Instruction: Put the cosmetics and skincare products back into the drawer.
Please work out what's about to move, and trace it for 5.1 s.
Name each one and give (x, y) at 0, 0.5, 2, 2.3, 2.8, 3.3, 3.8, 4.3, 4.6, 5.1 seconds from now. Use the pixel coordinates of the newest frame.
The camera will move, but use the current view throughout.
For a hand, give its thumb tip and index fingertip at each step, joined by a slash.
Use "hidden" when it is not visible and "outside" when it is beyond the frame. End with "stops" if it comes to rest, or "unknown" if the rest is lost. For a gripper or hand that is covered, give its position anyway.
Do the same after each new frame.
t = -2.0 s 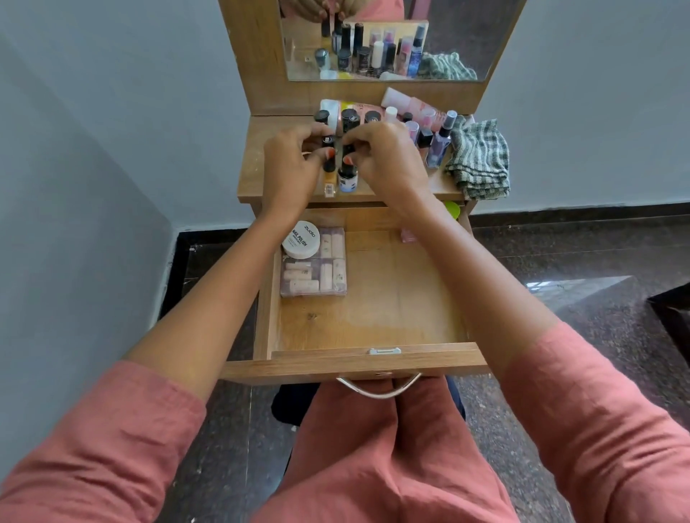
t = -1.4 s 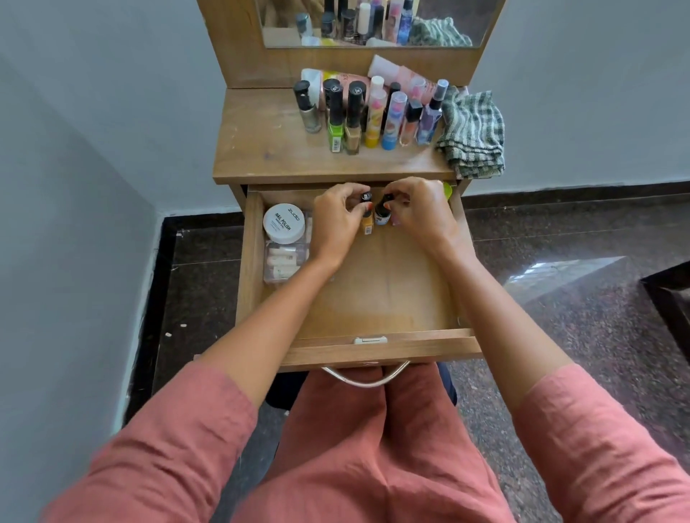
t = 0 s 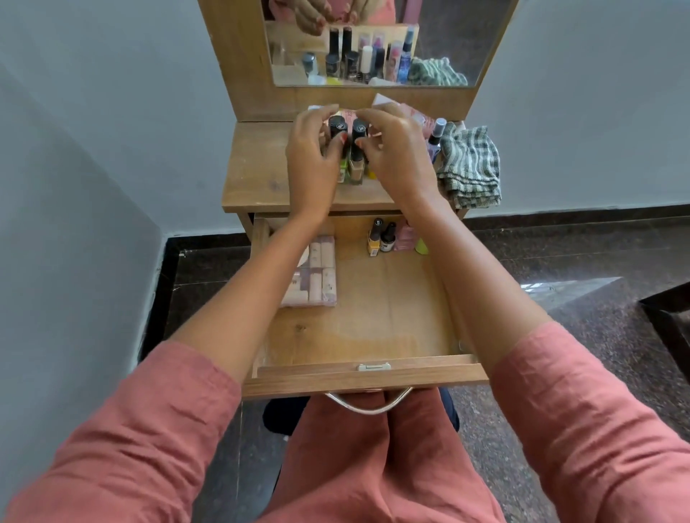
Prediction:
green nail polish bottle: (340, 153) (344, 160) (350, 240) stops
beige nail polish bottle: (357, 153) (358, 158) (363, 239) stops
yellow lip balm tube: (372, 173) (372, 173) (372, 173) (372, 173) (372, 173) (382, 147) (385, 178) (418, 245) (424, 247) (428, 249)
blue lip balm tube: (396, 154) (396, 154) (396, 154) (396, 154) (396, 154) (394, 156) (400, 175) (436, 242) (441, 250) (442, 252)
left hand: (337, 135)/(335, 108) (345, 133)/(349, 115) (351, 230)/(349, 216) (348, 232)/(350, 216) (360, 194)/(367, 178) (382, 130)/(383, 110) (389, 149)/(391, 140) (418, 225)/(419, 216) (425, 242)/(424, 233) (432, 245)/(434, 232)
right hand: (365, 139)/(359, 111) (367, 137)/(352, 125) (369, 230)/(365, 223) (371, 229)/(365, 220) (392, 178)/(388, 175) (404, 133)/(397, 117) (414, 152)/(403, 135) (446, 231)/(436, 217) (447, 240)/(438, 231) (452, 243)/(443, 237)

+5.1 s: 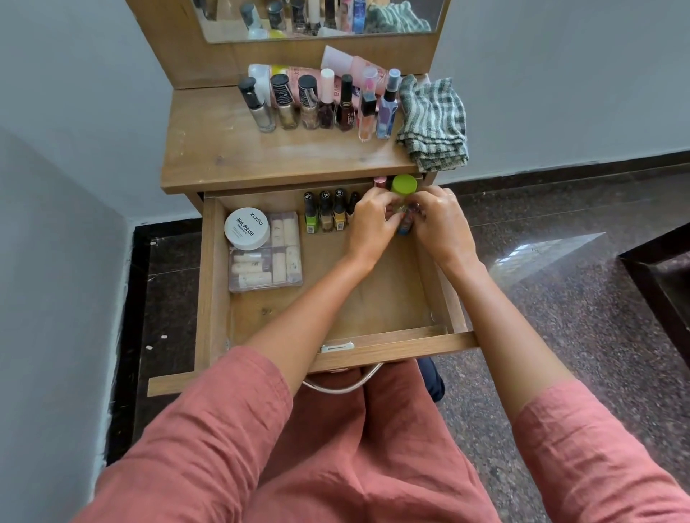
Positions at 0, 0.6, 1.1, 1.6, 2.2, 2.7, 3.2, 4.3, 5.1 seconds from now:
peach bottle with black cap: (367, 118) (367, 118) (368, 114) (382, 136) (388, 227) (397, 231) stops
blue spray bottle: (387, 106) (387, 106) (387, 108) (401, 128) (409, 226) (411, 232) stops
maroon nail polish with black cap: (345, 105) (345, 105) (345, 105) (345, 105) (345, 105) (345, 105) (345, 105) (346, 103) (366, 160)
pink lip balm tube with red base: (369, 82) (369, 82) (369, 82) (369, 82) (369, 82) (369, 82) (369, 82) (364, 99) (383, 161)
left hand: (398, 213)/(400, 200) (384, 168)/(385, 155) (368, 106)/(367, 78) (383, 124)/(384, 106) (398, 229)/(398, 214) (401, 233)/(402, 218) (399, 235)/(401, 219) (346, 74)/(354, 56) (377, 137)/(377, 119)
right hand: (419, 210)/(410, 204) (419, 160)/(412, 151) (395, 82)/(388, 52) (417, 105)/(405, 88) (424, 216)/(414, 206) (425, 223)/(413, 214) (423, 227)/(413, 211) (373, 79)/(370, 61) (386, 134)/(384, 121)

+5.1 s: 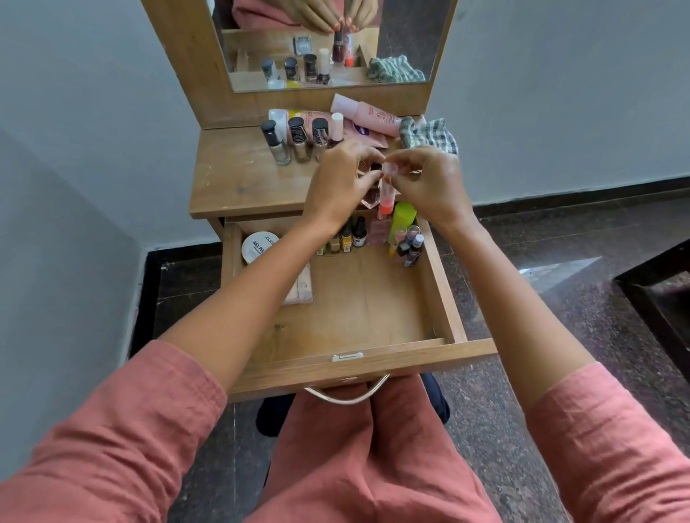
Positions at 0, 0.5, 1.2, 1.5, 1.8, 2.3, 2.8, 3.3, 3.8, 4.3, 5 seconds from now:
maroon nail polish with black cap: (372, 189) (374, 230) (373, 246) stops
pink lip balm tube with red base: (387, 190) (386, 236) (386, 244) stops
rose glitter nail polish bottle: (320, 138) (320, 138) (320, 138) (320, 138) (320, 138) (320, 138) (321, 142) (337, 183) (344, 238) (347, 252) (346, 251)
dark nail polish with white cap: (336, 129) (336, 129) (336, 129) (336, 129) (336, 129) (336, 129) (336, 139) (353, 179) (358, 234) (361, 249) (359, 249)
left hand: (381, 169)/(381, 155) (381, 224)/(380, 212) (376, 240)/(375, 229) (373, 244)/(372, 228) (370, 225)/(369, 208) (321, 131)/(323, 102) (317, 131)/(331, 116) (345, 179)/(344, 151) (351, 244)/(351, 223) (352, 256)/(351, 238) (316, 186)/(316, 172)
right hand: (389, 167)/(387, 156) (390, 224)/(386, 218) (389, 231)/(383, 223) (390, 230)/(382, 220) (391, 217)/(383, 209) (348, 130)/(350, 107) (342, 126)/(338, 117) (359, 162)/(350, 147) (364, 227)/(352, 219) (365, 241)/(358, 230) (342, 189)/(339, 179)

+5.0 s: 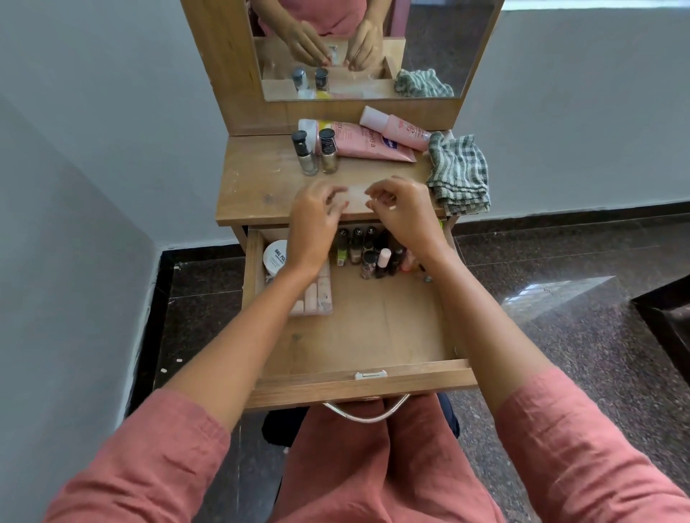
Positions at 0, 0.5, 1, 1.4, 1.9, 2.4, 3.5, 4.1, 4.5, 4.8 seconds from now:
silver nail polish bottle: (305, 153) (304, 153) (318, 173) (336, 227) (339, 260) (338, 264) stops
gold nail polish bottle: (329, 151) (328, 151) (341, 163) (355, 211) (357, 259) (354, 264) stops
pink Vaseline tube: (356, 141) (356, 141) (356, 141) (356, 141) (356, 141) (356, 141) (355, 141) (355, 143) (340, 149) (338, 174)
pink bottle with pale cap: (396, 128) (396, 128) (396, 128) (396, 128) (396, 128) (396, 128) (391, 124) (389, 124) (372, 126) (368, 144)
left hand: (345, 199)/(346, 185) (305, 141)/(298, 123) (324, 161)/(317, 144) (345, 219)/(339, 200) (344, 265)/(342, 247) (340, 267)/(341, 250) (313, 147)/(304, 121) (315, 145)/(307, 127) (300, 144)/(290, 127) (287, 172)/(274, 151)
right hand: (370, 203)/(367, 192) (327, 144)/(323, 118) (344, 156)/(338, 142) (356, 206)/(351, 186) (357, 262)/(349, 243) (355, 260)/(347, 245) (401, 130)/(397, 107) (399, 144)/(395, 120) (387, 149)/(379, 121) (380, 170)/(376, 138)

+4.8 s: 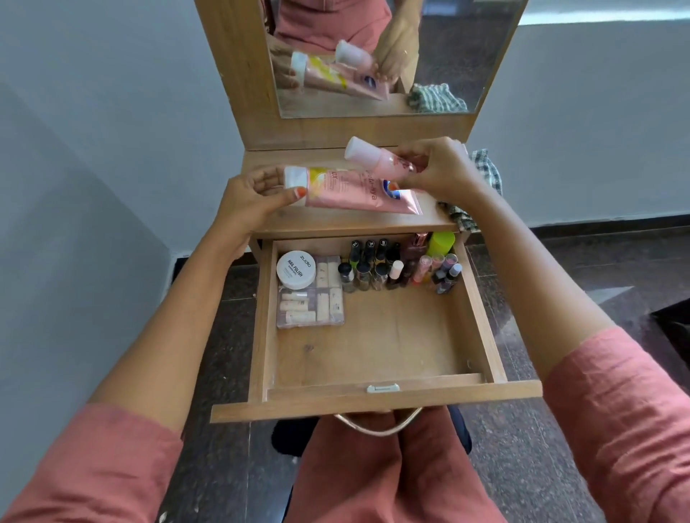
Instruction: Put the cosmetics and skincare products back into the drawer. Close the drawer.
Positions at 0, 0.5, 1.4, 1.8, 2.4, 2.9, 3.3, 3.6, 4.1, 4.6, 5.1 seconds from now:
pink Vaseline tube: (351, 190) (389, 320) (405, 371) stops
pink bottle with pale cap: (383, 163) (398, 257) (407, 308) (405, 319) (409, 324) (426, 323) (428, 336) stops
left hand: (302, 190)/(289, 168) (335, 307)/(330, 277) (361, 376)/(365, 340) (375, 339)/(370, 311) (386, 322)/(384, 310) (399, 323)/(393, 312) (395, 315)/(393, 302) (392, 383)/(406, 360) (375, 453)/(378, 434) (367, 450)/(367, 442) (360, 405)/(361, 402)
right hand: (395, 187)/(390, 155) (409, 280)/(404, 242) (413, 329)/(411, 297) (417, 327)/(403, 300) (428, 328)/(408, 303) (411, 353)/(401, 333) (412, 343)/(405, 328) (412, 358)/(405, 351) (396, 449)/(388, 436) (390, 452)/(390, 448) (388, 399)/(386, 398)

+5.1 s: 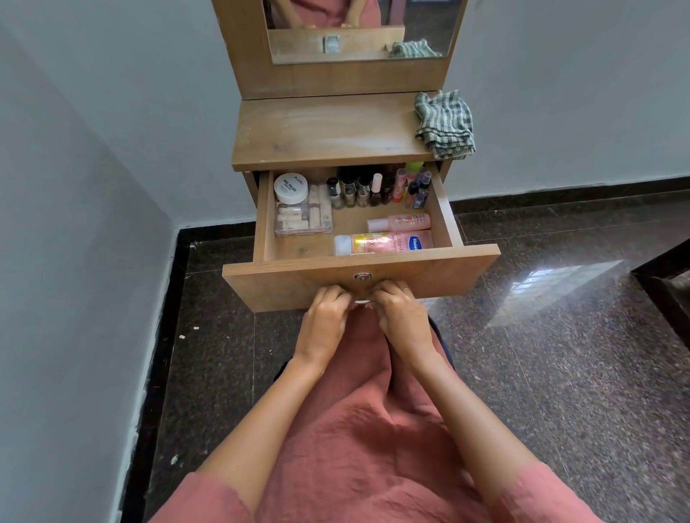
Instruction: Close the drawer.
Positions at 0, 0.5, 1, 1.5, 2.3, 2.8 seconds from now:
wooden drawer: (359, 224) (353, 194) (351, 177) stops
left hand: (348, 309)/(349, 307) (342, 256)/(345, 256) (340, 216)/(341, 219) (336, 204)/(340, 204) (345, 213)/(334, 183) (325, 189)/(307, 148)
right hand: (373, 305)/(371, 305) (367, 254)/(364, 254) (361, 220)/(358, 219) (358, 206)/(354, 206) (363, 218)/(366, 191) (359, 187)/(371, 149)

